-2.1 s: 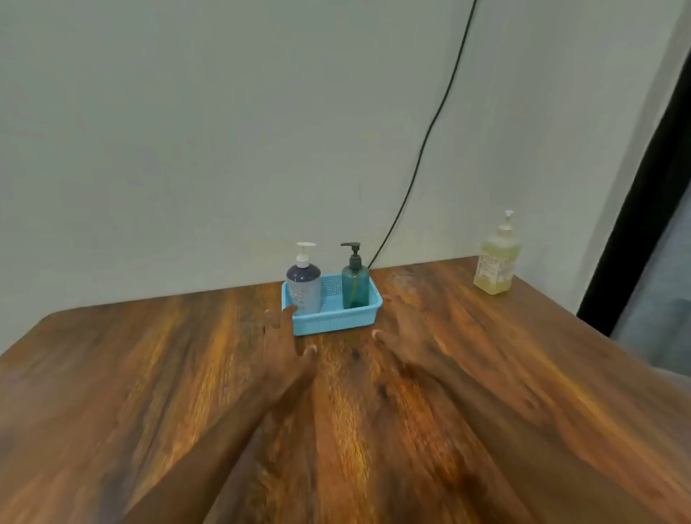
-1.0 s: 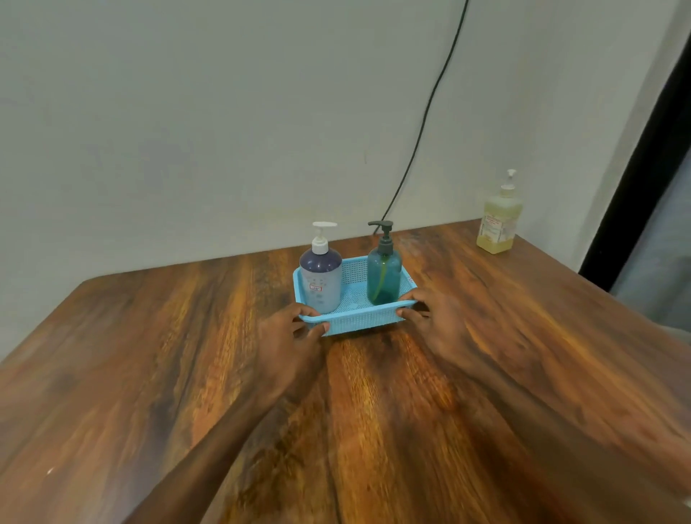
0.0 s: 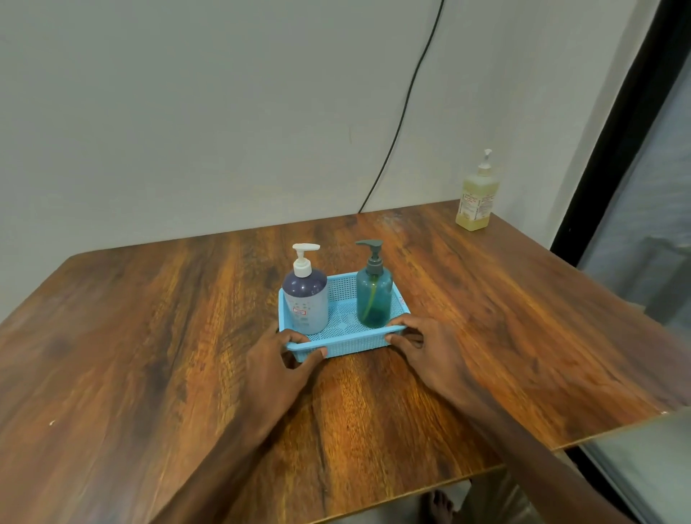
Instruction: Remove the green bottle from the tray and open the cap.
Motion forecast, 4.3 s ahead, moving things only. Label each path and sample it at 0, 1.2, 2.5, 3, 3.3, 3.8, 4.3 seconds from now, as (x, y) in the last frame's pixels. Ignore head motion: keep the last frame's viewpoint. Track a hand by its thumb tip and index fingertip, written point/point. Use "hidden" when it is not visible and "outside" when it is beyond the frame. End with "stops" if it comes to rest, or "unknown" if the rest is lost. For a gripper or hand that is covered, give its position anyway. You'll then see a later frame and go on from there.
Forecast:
green bottle: (374, 296) (419, 285) (433, 344) stops
green pump cap with yellow tube: (375, 258) (433, 241) (434, 307) stops
left hand: (325, 349)/(311, 337) (336, 367)/(297, 324) (446, 366)/(423, 306) (449, 364)/(423, 307) (456, 365)/(423, 305) (458, 366)/(424, 300) (460, 369)/(423, 305)
right hand: (387, 337)/(384, 328) (407, 278)/(420, 251) (419, 349)/(428, 308) (419, 349)/(429, 307) (428, 327)/(434, 292) (432, 325)/(428, 302) (440, 330)/(445, 299)

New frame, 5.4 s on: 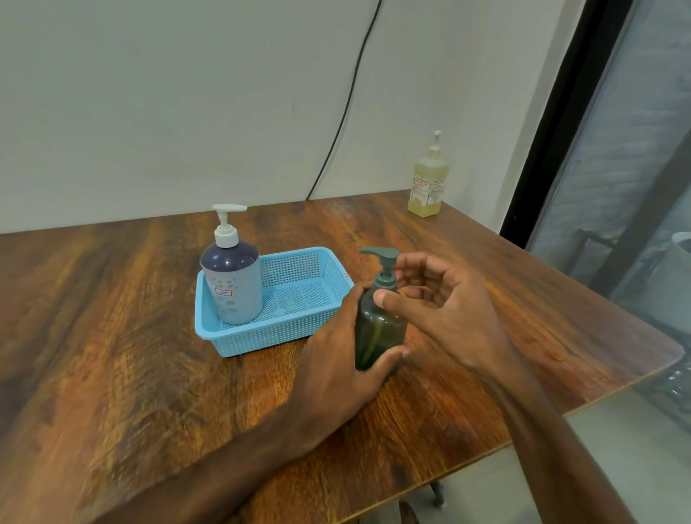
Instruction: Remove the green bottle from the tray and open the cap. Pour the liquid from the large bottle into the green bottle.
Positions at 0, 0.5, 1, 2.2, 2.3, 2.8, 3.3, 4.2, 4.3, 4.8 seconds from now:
green pump cap with yellow tube: (385, 274) (386, 277) (423, 190) (432, 332) stops
left hand: (413, 350)/(363, 274) (414, 352)/(366, 276) (416, 349)/(383, 280) (415, 354)/(371, 279) (414, 355)/(370, 278) (413, 352)/(354, 266) (417, 357)/(357, 268) (410, 365)/(389, 307) (415, 366)/(401, 315) (435, 296)/(438, 266)
right hand: (385, 297)/(389, 264) (386, 300)/(386, 258) (418, 214)/(428, 180) (427, 337)/(434, 334) (428, 336)/(436, 332) (433, 343)/(440, 322) (439, 347)/(447, 322) (444, 343)/(452, 323) (446, 343)/(455, 323) (455, 340)/(457, 324)

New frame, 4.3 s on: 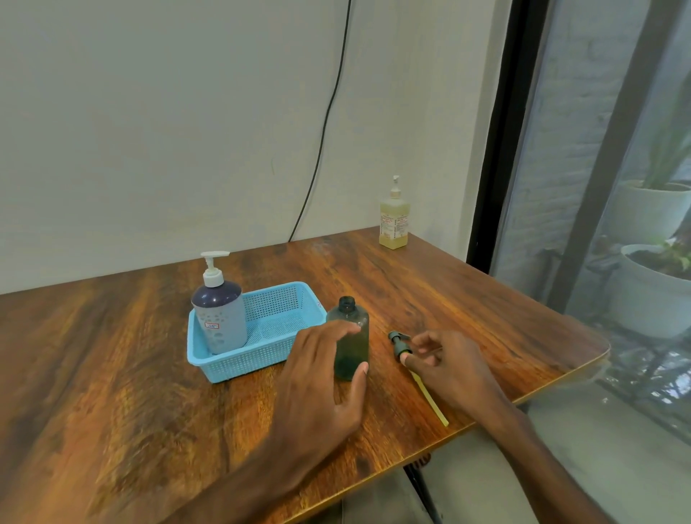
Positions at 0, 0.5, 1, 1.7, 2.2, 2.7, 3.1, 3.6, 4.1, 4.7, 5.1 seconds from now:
green pump cap with yellow tube: (401, 347) (400, 346) (440, 410) stops
large bottle of yellow liquid: (394, 223) (394, 223) (394, 223) (394, 223) (395, 222) (395, 243) (424, 271) (452, 323) stops
white pump cap with tube: (395, 189) (395, 189) (395, 189) (395, 189) (395, 189) (396, 199) (427, 216) (457, 262) (459, 261) (458, 259) (453, 264)
left hand: (371, 371)/(355, 328) (378, 310)/(374, 285) (372, 284)/(358, 278) (367, 300)/(367, 274) (368, 299)/(366, 274) (362, 294)/(356, 284) (386, 246)/(392, 238) (439, 334)/(437, 309) (463, 353)/(428, 278) (466, 342)/(432, 280) (461, 347)/(428, 293)
right hand: (403, 353)/(411, 336) (410, 349)/(414, 337) (402, 282)/(405, 280) (384, 230)/(416, 216) (386, 224)/(406, 219) (392, 249)/(411, 232) (416, 283)/(441, 256) (444, 334)/(474, 302) (438, 330)/(476, 305) (448, 292)/(465, 261) (439, 279)/(444, 272)

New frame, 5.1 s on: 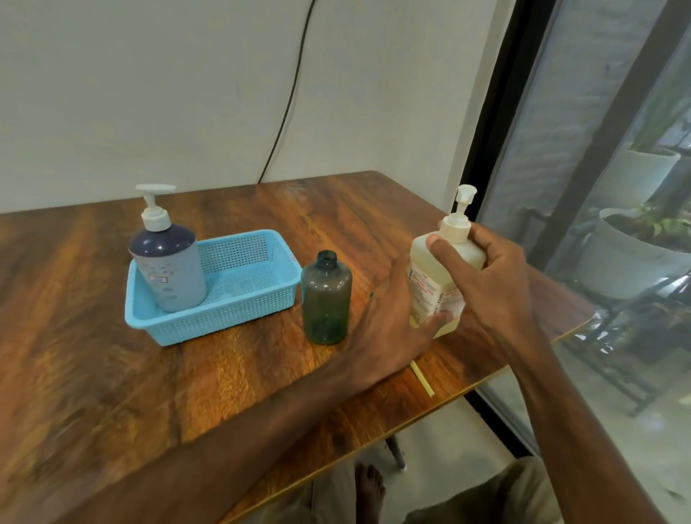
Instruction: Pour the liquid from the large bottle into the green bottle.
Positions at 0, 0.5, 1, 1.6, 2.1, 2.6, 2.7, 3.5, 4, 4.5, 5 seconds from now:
white pump cap with tube: (457, 220) (456, 218) (455, 219) (454, 217) (452, 218) (453, 217) (453, 217) (455, 215) (455, 215) (454, 217) (518, 87)
right hand: (436, 237)/(440, 229) (436, 225)/(459, 210) (436, 229)/(453, 213) (442, 228)/(460, 206) (438, 235)/(457, 204) (435, 234)/(455, 206) (444, 232)/(458, 203) (441, 231)/(457, 201) (440, 235)/(464, 201) (439, 239)/(461, 206) (503, 103)/(529, 74)

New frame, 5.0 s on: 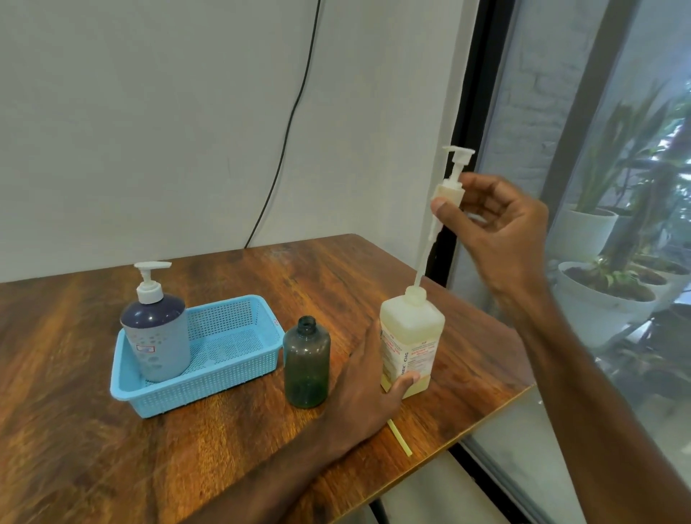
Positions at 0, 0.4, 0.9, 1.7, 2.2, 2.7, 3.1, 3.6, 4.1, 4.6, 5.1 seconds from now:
green bottle: (307, 364) (307, 364) (307, 364) (307, 364) (307, 364) (307, 364) (310, 355) (329, 351) stops
white pump cap with tube: (449, 191) (463, 134) (438, 290) (444, 386) (468, 408) stops
left hand: (417, 375)/(388, 314) (419, 373)/(390, 312) (417, 373)/(388, 314) (418, 373)/(390, 312) (420, 366)/(382, 301) (345, 371)/(335, 317) (342, 364)/(300, 312) (356, 356)/(326, 304) (360, 356)/(329, 302) (360, 358)/(333, 304) (356, 366)/(340, 311)
right hand: (441, 200)/(460, 178) (452, 135)/(468, 119) (430, 294)/(433, 288) (420, 333)/(418, 328) (434, 329)/(424, 318) (378, 342)/(423, 313) (383, 345)/(425, 313) (384, 348)/(425, 313) (382, 349)/(424, 314) (380, 353)/(417, 310) (382, 366)/(409, 312)

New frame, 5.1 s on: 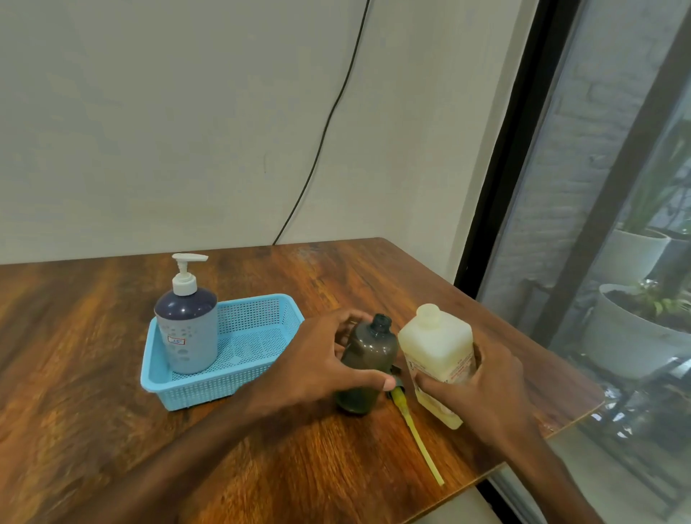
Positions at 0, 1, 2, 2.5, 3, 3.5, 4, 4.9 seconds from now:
green bottle: (367, 361) (359, 369) (354, 373) (362, 375) stops
large bottle of yellow liquid: (438, 361) (437, 359) (433, 357) (437, 352) (438, 347) (437, 345) stops
left hand: (390, 381)/(374, 320) (377, 389)/(385, 332) (371, 393)/(376, 342) (384, 397)/(387, 335) (391, 398)/(384, 332) (391, 397)/(378, 332) stops
right hand: (416, 383)/(447, 327) (420, 397)/(441, 330) (421, 391)/(439, 323) (430, 384)/(442, 320) (432, 378)/(437, 309) (433, 376)/(436, 308) (434, 375)/(434, 309) (435, 371)/(430, 307)

